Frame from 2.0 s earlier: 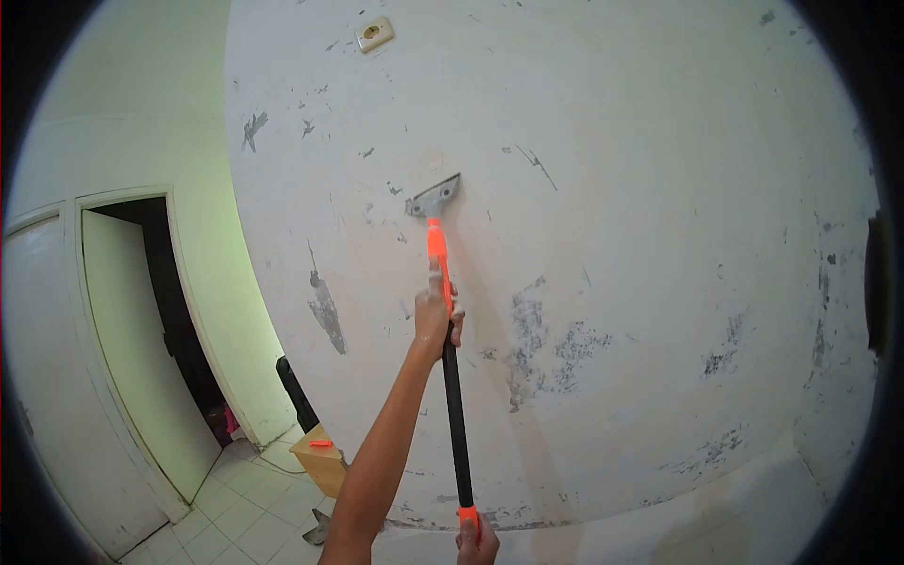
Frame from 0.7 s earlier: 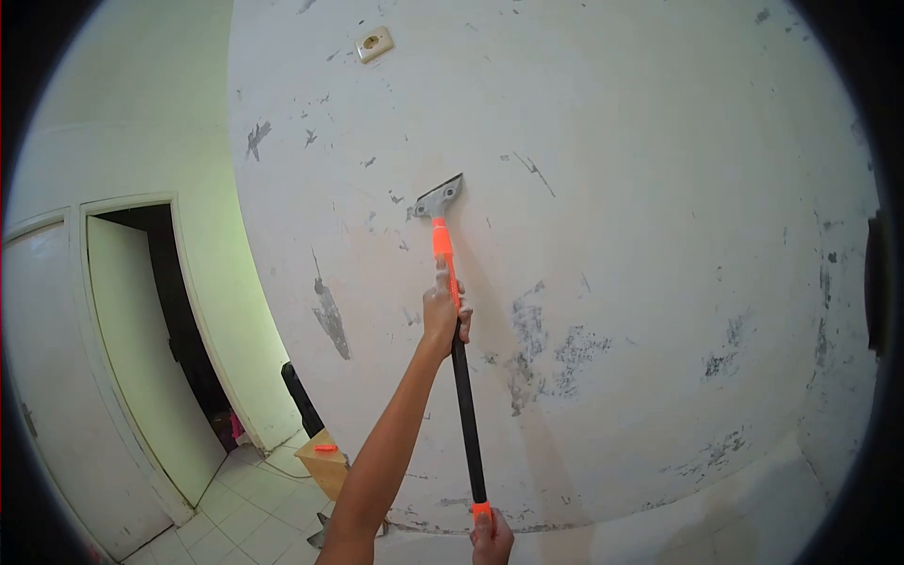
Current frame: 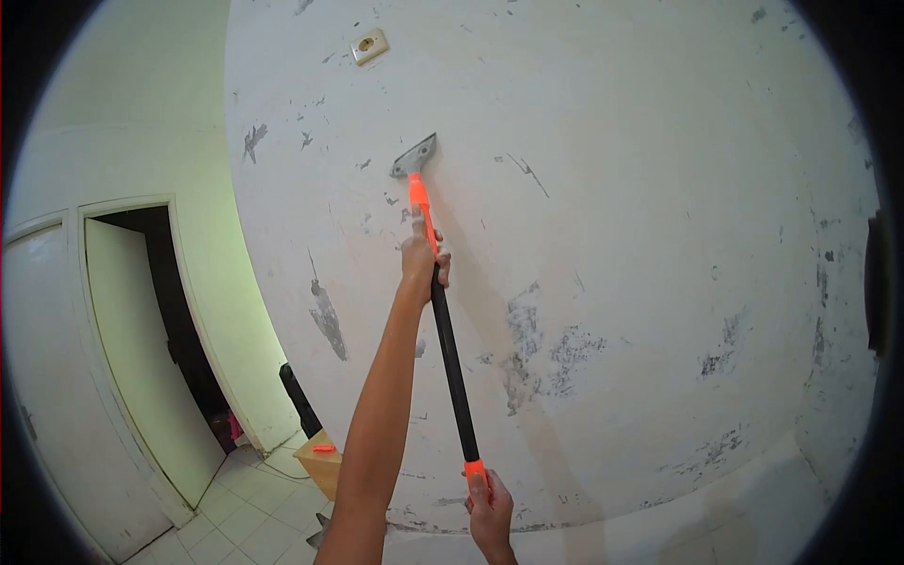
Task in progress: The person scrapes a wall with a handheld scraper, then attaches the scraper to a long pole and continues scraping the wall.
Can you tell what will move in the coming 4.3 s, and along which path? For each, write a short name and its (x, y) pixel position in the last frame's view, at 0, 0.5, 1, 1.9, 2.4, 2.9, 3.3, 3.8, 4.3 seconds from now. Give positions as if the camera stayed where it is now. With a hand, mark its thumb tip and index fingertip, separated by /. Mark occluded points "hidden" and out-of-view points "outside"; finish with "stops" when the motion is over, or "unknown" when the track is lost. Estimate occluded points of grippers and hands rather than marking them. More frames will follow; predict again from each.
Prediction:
long-handled orange and black wall scraper: (442, 315) (450, 335) (447, 350) (449, 349) (448, 324) (467, 326) (485, 420) (502, 456) (495, 447)
left hand: (415, 214)/(440, 245) (424, 233)/(448, 263) (422, 246)/(447, 274) (422, 249)/(448, 278) (424, 219)/(447, 250) (446, 225)/(467, 257) (474, 343)/(492, 371) (477, 392)/(497, 413) (468, 384)/(490, 406)
right hand: (484, 475)/(462, 491) (481, 495)/(468, 497) (475, 502)/(465, 505) (484, 500)/(471, 502) (482, 483)/(468, 486) (497, 489)/(480, 492) (494, 545)/(482, 544) (530, 555)/(518, 559) (522, 553)/(512, 560)

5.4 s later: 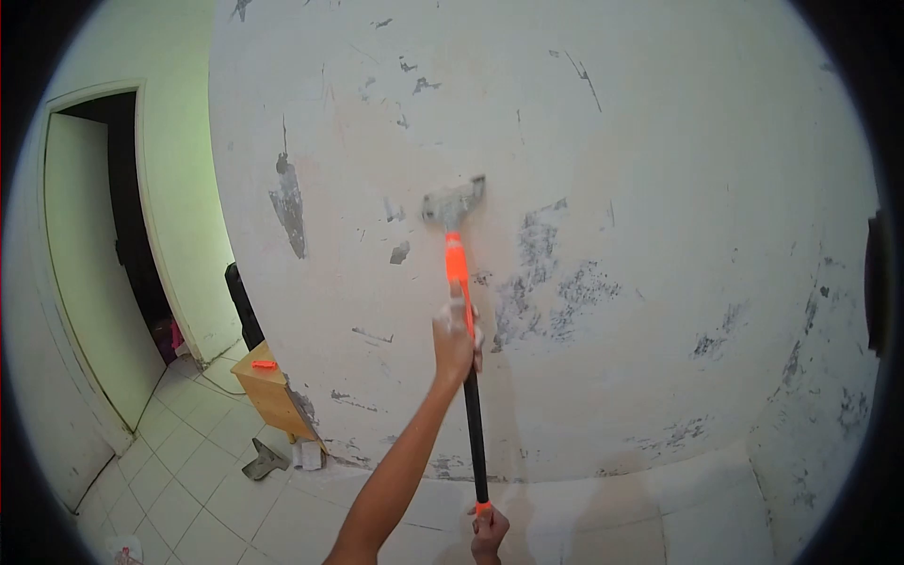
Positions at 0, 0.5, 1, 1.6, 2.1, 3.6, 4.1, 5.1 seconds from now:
long-handled orange and black wall scraper: (470, 376) (476, 408) (444, 377) (453, 381) (471, 424) (474, 392) (481, 396) (465, 368)
left hand: (456, 293)/(474, 326) (460, 329)/(478, 356) (418, 299)/(444, 326) (430, 301)/(454, 331) (457, 354)/(474, 380) (467, 323)/(483, 348) (466, 321)/(485, 347) (440, 293)/(465, 321)
right hand: (487, 510)/(473, 515) (489, 522)/(475, 527) (475, 508)/(466, 515) (481, 514)/(469, 521) (481, 529)/(469, 535) (476, 509)/(461, 514) (492, 512)/(478, 519) (497, 509)/(487, 516)

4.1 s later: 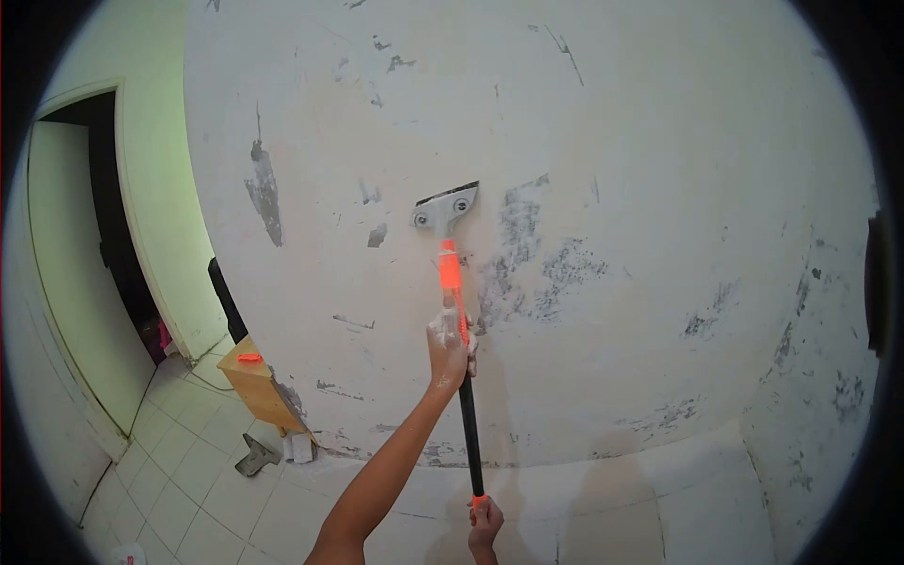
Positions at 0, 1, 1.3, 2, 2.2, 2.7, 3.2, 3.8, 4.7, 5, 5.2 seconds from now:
long-handled orange and black wall scraper: (466, 381) (449, 352) (457, 383) (440, 362) (448, 376) (437, 360) (436, 364) (429, 351) (423, 339) (439, 360) (416, 324)
left hand: (446, 304)/(468, 331) (418, 275)/(445, 303) (423, 302)/(451, 329) (401, 279)/(432, 303) (410, 293)/(439, 318) (394, 273)/(427, 301) (395, 278)/(427, 305) (386, 263)/(420, 290) (379, 250)/(413, 276) (391, 271)/(423, 296) (371, 237)/(407, 262)
right hand: (485, 499)/(471, 507) (489, 496)/(479, 504) (497, 503)/(487, 511) (483, 497)/(472, 507) (491, 504)/(479, 512) (485, 496)/(475, 504) (484, 497)/(478, 510) (480, 495)/(475, 502) (474, 486)/(468, 492) (485, 489)/(481, 499) (475, 481)/(469, 489)

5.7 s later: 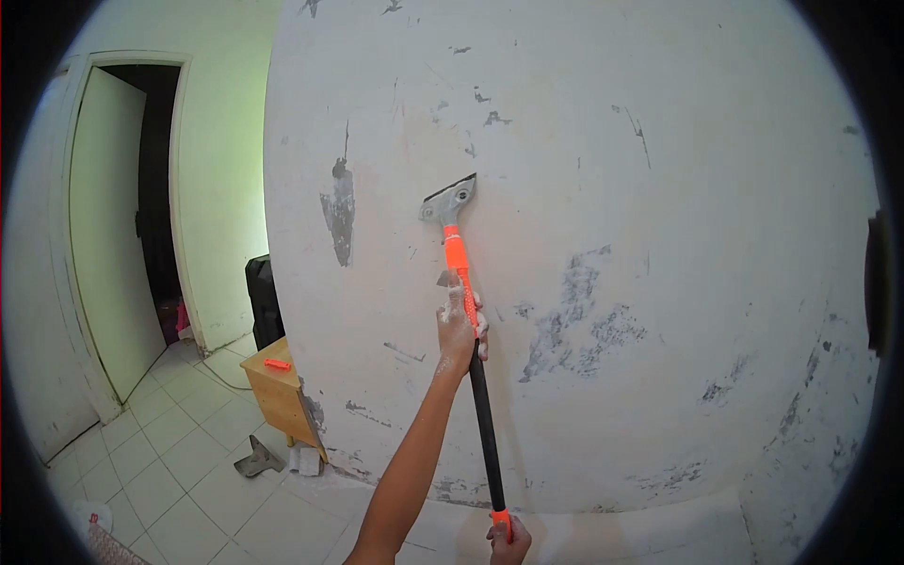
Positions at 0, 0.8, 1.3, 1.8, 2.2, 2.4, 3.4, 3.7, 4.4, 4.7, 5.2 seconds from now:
long-handled orange and black wall scraper: (477, 367) (464, 365) (450, 353) (448, 339) (445, 349) (435, 308) (423, 296) (446, 353) (443, 338) (444, 341) (442, 332)
left hand: (450, 282)/(476, 309) (441, 274)/(466, 301) (430, 258)/(454, 287) (428, 241)/(452, 272) (425, 245)/(448, 277) (414, 200)/(438, 234) (399, 182)/(422, 213) (426, 245)/(449, 275) (429, 231)/(449, 263) (429, 231)/(449, 263) (425, 222)/(445, 255)
right hand: (504, 519)/(493, 519) (490, 517)/(480, 516) (474, 509)/(466, 508) (469, 501)/(465, 499) (463, 503)/(456, 501) (452, 480)/(451, 479) (447, 474)/(447, 471) (463, 508)/(461, 504) (458, 502)/(449, 497) (460, 501)/(449, 499) (464, 494)/(455, 492)

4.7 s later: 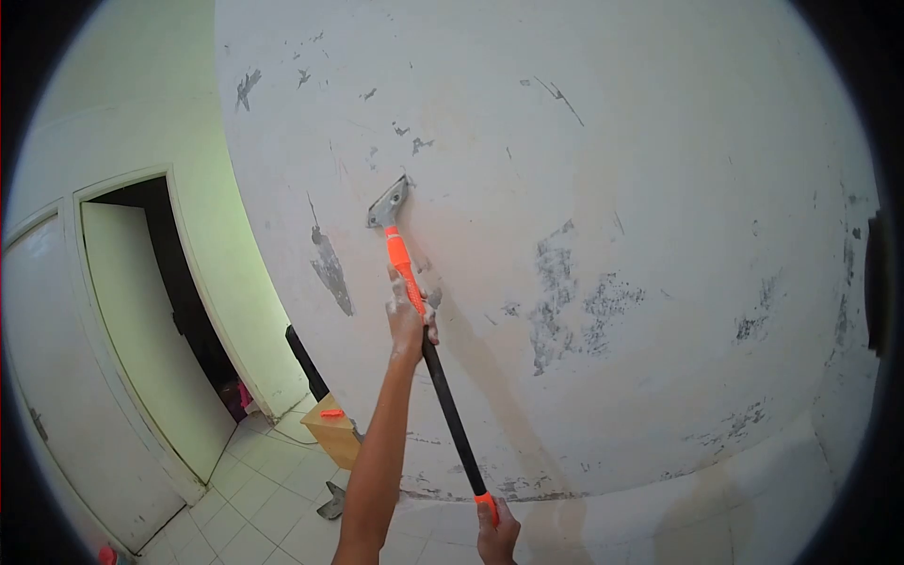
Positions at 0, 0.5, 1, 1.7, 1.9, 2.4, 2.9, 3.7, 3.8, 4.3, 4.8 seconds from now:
long-handled orange and black wall scraper: (432, 362) (427, 354) (474, 395) (446, 369) (463, 386) (502, 412) (488, 403) (490, 452) (482, 444) (464, 436) (457, 446)
left hand: (389, 270)/(420, 290) (383, 264)/(415, 285) (436, 318)/(465, 338) (409, 309)/(441, 318) (427, 322)/(454, 330) (481, 352)/(495, 359) (462, 341)/(480, 351) (457, 411)/(474, 415) (445, 406)/(462, 409) (423, 399)/(445, 406) (413, 404)/(434, 410)
right hand: (486, 502)/(482, 501) (488, 494)/(486, 494) (512, 519)/(507, 520) (501, 510)/(498, 508) (509, 514)/(507, 514) (527, 524)/(522, 530) (524, 521)/(519, 524) (544, 539)/(542, 542) (542, 533)/(542, 536) (531, 531)/(536, 533) (521, 535)/(528, 536)

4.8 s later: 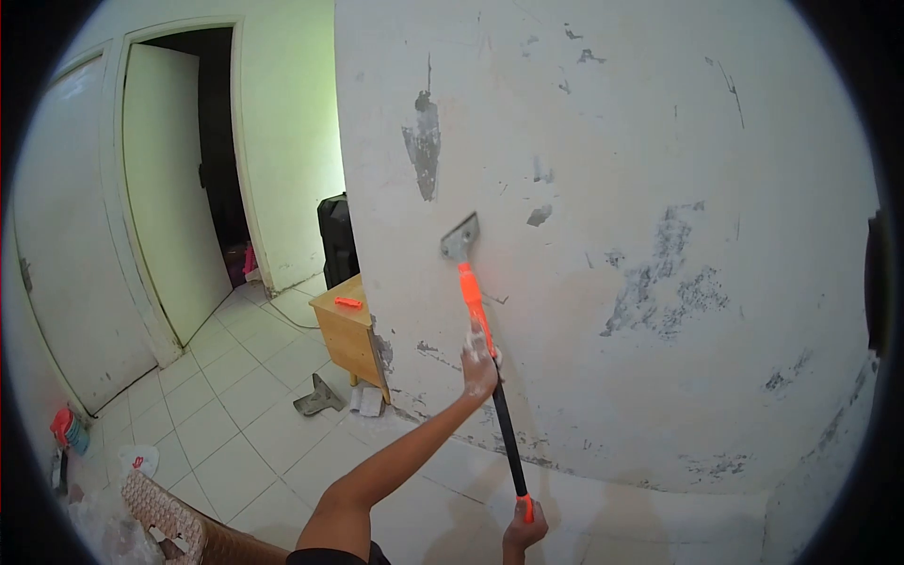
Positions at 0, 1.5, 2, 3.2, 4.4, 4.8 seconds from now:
long-handled orange and black wall scraper: (496, 383) (477, 381) (464, 346) (485, 379) (484, 358) (484, 358)
left hand: (472, 322)/(487, 336) (458, 318)/(471, 338) (443, 285)/(460, 303) (471, 313)/(485, 335) (468, 287)/(484, 312) (466, 284)/(484, 307)
right hand: (520, 498)/(523, 500) (496, 501)/(495, 504) (487, 482)/(489, 487) (496, 502)/(489, 508) (491, 493)/(490, 498) (492, 493)/(490, 498)

